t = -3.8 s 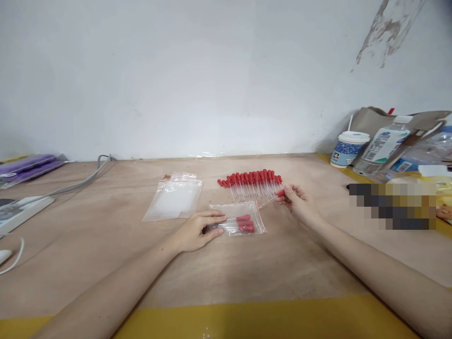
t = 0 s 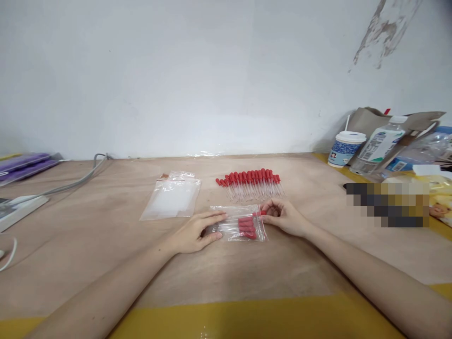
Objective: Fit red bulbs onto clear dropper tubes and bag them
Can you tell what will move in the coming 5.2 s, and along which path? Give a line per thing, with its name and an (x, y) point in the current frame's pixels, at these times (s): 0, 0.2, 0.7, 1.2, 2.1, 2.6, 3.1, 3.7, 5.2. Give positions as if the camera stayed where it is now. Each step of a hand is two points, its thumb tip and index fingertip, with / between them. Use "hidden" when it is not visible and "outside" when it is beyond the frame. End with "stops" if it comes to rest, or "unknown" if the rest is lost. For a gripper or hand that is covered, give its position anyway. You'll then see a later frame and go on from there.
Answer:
clear zip bag: (238, 223) (239, 223) (238, 223) (238, 226) (207, 201) (199, 191) stops
clear zip bag: hidden hidden hidden hidden (161, 198) (159, 195) (240, 219) (238, 226) (233, 218)
clear zip bag: (172, 198) (172, 198) (172, 198) (172, 198) (162, 195) (162, 191) (231, 220) (170, 188) (161, 197)
dropper with red bulb: (250, 216) (241, 218) (234, 215) (235, 217) hidden hidden hidden hidden hidden
left hand: (221, 235)/(230, 216) (221, 235)/(231, 216) (221, 235)/(231, 217) (218, 234)/(230, 220) (177, 200)/(173, 188) (175, 193)/(176, 188) (223, 242)/(231, 222) (168, 186)/(172, 179) (219, 233)/(226, 221)
right hand: (260, 217)/(264, 212) (257, 215)/(255, 213) (256, 212)/(250, 216) (260, 216)/(251, 217) (217, 210)/(209, 205) (225, 213)/(222, 205) (250, 185)/(250, 188) (251, 207)/(252, 209) (261, 196)/(269, 184)

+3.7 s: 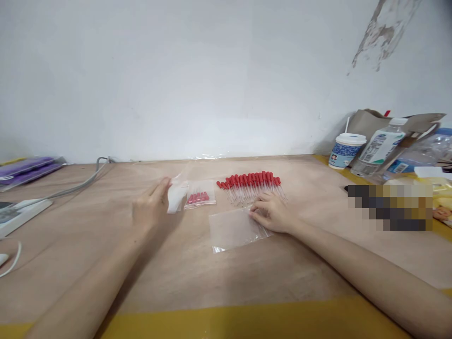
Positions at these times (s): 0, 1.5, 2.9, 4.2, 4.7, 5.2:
clear zip bag: (239, 229) (234, 221) (235, 222) stops
clear zip bag: (172, 191) (162, 201) stops
dropper with red bulb: hidden (266, 200) (239, 230) stops
dropper with red bulb: hidden hidden hidden (244, 184) (272, 203) (251, 221)
left hand: (170, 189)/(173, 182) (220, 236)/(227, 224) (222, 240)/(228, 224) (222, 238)/(233, 229) (222, 237)/(231, 224) (224, 236)/(230, 219)
right hand: (252, 210)/(253, 211) (261, 199)/(270, 187) (257, 227)/(253, 229) (239, 177)/(240, 177) (278, 186)/(283, 186) (266, 222)/(267, 219)

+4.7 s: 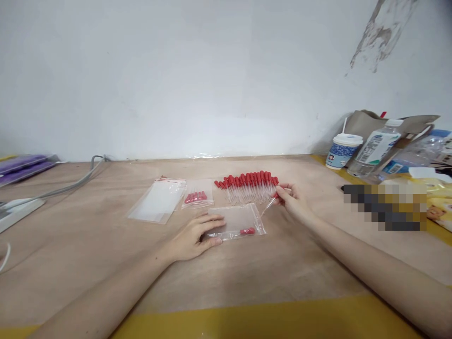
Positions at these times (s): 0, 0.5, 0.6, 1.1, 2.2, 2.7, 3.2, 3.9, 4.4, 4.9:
dropper with red bulb: (270, 203) (249, 221) (240, 223) (237, 225) (239, 227) (238, 227) (237, 227) hidden hidden hidden
dropper with red bulb: hidden hidden hidden hidden (272, 197) (243, 221) (237, 222) hidden hidden (235, 223)
dropper with red bulb: hidden hidden hidden hidden hidden hidden hidden (251, 185) (270, 184) (257, 210)
right hand: (276, 186)/(281, 186) (263, 223)/(265, 219) (257, 224)/(260, 221) (257, 206)/(254, 206) (279, 180)/(284, 181) (259, 218)/(261, 215) (252, 222)/(250, 222) (249, 182)/(252, 181) (267, 180)/(272, 173) (265, 205)/(263, 201)

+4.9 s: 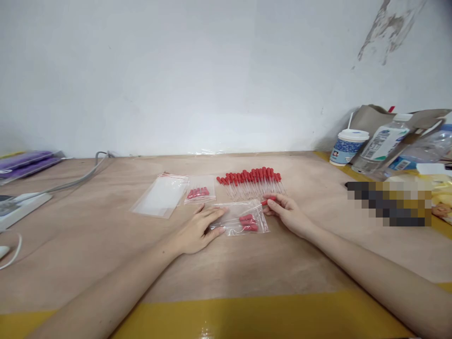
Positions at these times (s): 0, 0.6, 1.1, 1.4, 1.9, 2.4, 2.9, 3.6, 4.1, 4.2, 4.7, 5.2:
clear zip bag: (239, 218) (238, 218) (238, 217) (239, 218) (239, 218) (239, 217) (240, 217) (238, 216) (237, 216) (237, 215) (239, 216) (249, 189)
dropper with red bulb: (258, 205) (241, 215) (237, 214) (237, 213) (237, 214) (237, 213) (238, 214) hidden hidden hidden hidden hidden
dropper with red bulb: hidden hidden hidden hidden (250, 178) (279, 194) (268, 196) (242, 208) (238, 209) (237, 209) (236, 211) hidden
left hand: (223, 229)/(230, 210) (223, 229)/(231, 211) (223, 230)/(230, 213) (223, 230)/(230, 214) (224, 230)/(231, 215) (223, 229)/(230, 214) (224, 229)/(231, 214) (223, 228)/(231, 211) (224, 228)/(230, 212) (224, 228)/(230, 212) (223, 228)/(231, 212) (194, 198)/(196, 192)
right hand: (267, 201)/(265, 197) (256, 210)/(258, 210) (257, 209)/(259, 212) (258, 186)/(259, 187) (246, 177)/(249, 179) (274, 189)/(289, 178) (271, 192)/(277, 187) (254, 206)/(254, 205) (255, 205)/(255, 206) (255, 206)/(251, 207) (252, 209)/(258, 213) (262, 180)/(258, 181)

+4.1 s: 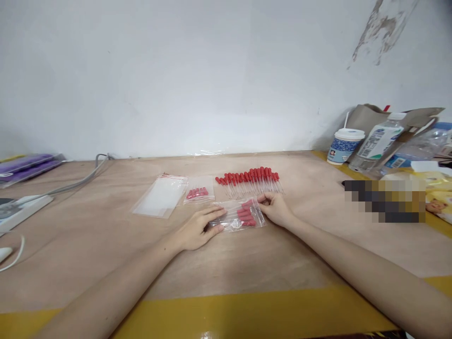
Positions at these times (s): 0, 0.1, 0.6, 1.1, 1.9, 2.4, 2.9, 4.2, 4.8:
clear zip bag: (236, 215) (236, 214) (237, 215) (247, 188) (201, 188) stops
clear zip bag: (161, 196) (161, 196) (161, 196) (161, 196) (202, 211) (234, 222) stops
dropper with red bulb: hidden hidden hidden hidden hidden (234, 184) hidden (243, 220) (239, 223)
left hand: (222, 227)/(229, 211) (222, 227)/(229, 212) (222, 227)/(229, 212) (193, 198)/(195, 193) unknown
right hand: (254, 204)/(253, 205) (253, 205)/(250, 207) (251, 208)/(257, 213) (259, 180)/(256, 180) (214, 200)/(218, 201) (228, 184)/(231, 184) unknown

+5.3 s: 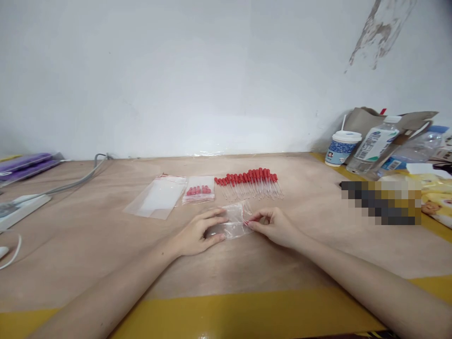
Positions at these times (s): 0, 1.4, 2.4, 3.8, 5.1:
clear zip bag: (229, 220) (232, 220) (236, 220) (240, 220) (240, 218)
dropper with red bulb: hidden hidden hidden (265, 180) (263, 208)
left hand: (224, 237)/(231, 220) (224, 236)/(231, 220) (226, 238)/(223, 227) (224, 235)/(232, 220) (224, 234)/(232, 217)
right hand: (248, 225)/(249, 226) (253, 221)/(253, 214) (249, 221)/(259, 220) (261, 168)/(260, 169) (276, 199)/(280, 199)

